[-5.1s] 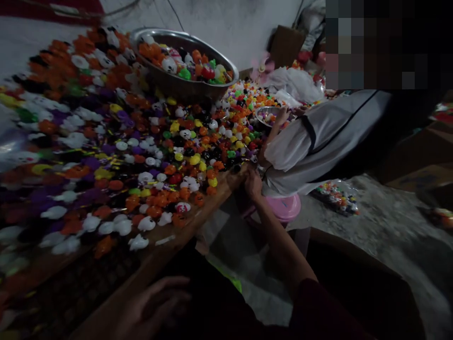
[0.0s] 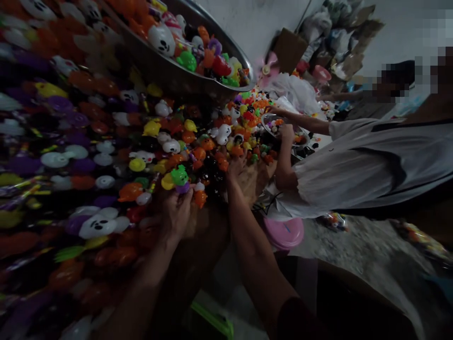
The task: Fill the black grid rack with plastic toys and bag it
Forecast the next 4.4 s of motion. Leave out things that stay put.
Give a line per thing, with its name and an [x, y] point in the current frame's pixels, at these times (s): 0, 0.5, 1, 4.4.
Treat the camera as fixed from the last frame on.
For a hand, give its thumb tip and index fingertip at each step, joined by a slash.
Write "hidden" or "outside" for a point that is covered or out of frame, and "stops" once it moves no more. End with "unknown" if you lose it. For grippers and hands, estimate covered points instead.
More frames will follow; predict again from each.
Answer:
green and purple monster toy stick: [180, 178] [174, 195] [165, 221] hidden

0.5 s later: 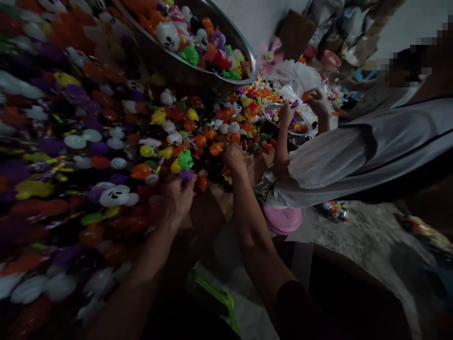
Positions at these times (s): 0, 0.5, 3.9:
green and purple monster toy stick: [178, 173] [170, 192] hidden
right hand: [225, 152]/[227, 149] [249, 156]/[252, 157] outside

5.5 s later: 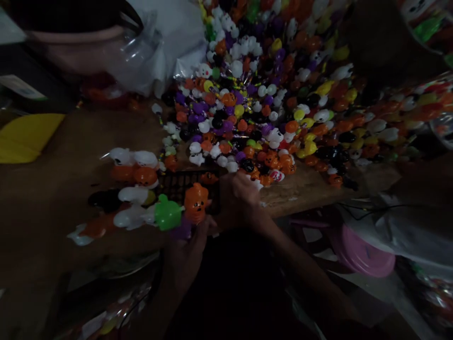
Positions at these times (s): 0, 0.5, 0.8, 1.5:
green and purple monster toy stick: [168, 213] [187, 197] [217, 239] [195, 260]
orange pumpkin toy stick: [197, 201] [207, 188] [216, 224] [200, 238]
black grid rack: [188, 189] [188, 189] [182, 192] [163, 192]
black toy stick: hidden hidden [230, 160] [159, 186]
left hand: [209, 217]/[212, 221] [212, 204]/[215, 201] [199, 227]/[208, 211] [178, 243]/[186, 225]
right hand: [221, 184]/[215, 182] [236, 148]/[232, 152] [234, 142]/[231, 146] [157, 200]/[158, 202]

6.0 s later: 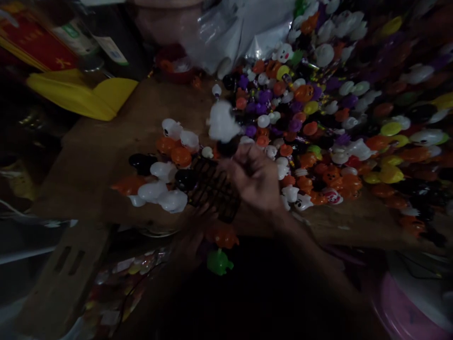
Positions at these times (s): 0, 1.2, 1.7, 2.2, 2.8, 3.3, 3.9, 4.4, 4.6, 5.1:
green and purple monster toy stick: [219, 263] [218, 269] [219, 272] [209, 255] [195, 231] [182, 227] [189, 231] [185, 236] [185, 237] [235, 245]
orange pumpkin toy stick: [224, 236] [220, 238] [220, 240] [217, 224] [211, 202] [221, 151] [224, 158] [217, 153] [215, 151] [213, 154]
black grid rack: [212, 189] [213, 197] [217, 207] [221, 199] [229, 187] [216, 204] [220, 208] [216, 205] [211, 202] [217, 196]
white skull toy stick: [224, 122] [217, 166] [210, 170] [202, 172] stops
right hand: [225, 157]/[229, 161] [212, 178]/[210, 179] [210, 181]/[207, 182] [229, 193]/[223, 189] [235, 218]/[228, 225] [218, 169]/[213, 163] [219, 171]/[217, 173] [212, 166]/[208, 167] [211, 167]/[206, 161] [222, 277]/[231, 225]

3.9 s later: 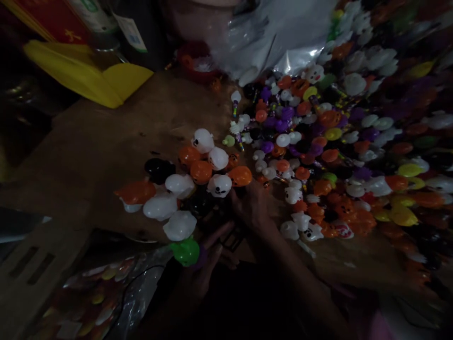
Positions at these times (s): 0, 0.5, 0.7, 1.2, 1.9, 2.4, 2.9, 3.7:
green and purple monster toy stick: [185, 251] [181, 259] [181, 262] [237, 276] [215, 271] [215, 279] [235, 252] [236, 223]
orange pumpkin toy stick: [240, 177] [232, 168] [229, 165] [230, 172] stops
black grid rack: [223, 227] [219, 224] [215, 219] [222, 213] stops
left hand: [221, 243]/[229, 224] [222, 239]/[231, 224] [219, 246]/[230, 234] [233, 284]/[241, 270] [192, 280]/[188, 265] [202, 281]/[196, 270] [188, 295]/[178, 284] [191, 251]/[193, 234]
right hand: [230, 187]/[227, 188] [223, 180]/[217, 180] [220, 180]/[215, 172] [224, 327]/[243, 262] [211, 280]/[198, 263] [213, 302]/[210, 265] [266, 277]/[253, 269] [213, 255]/[211, 246]

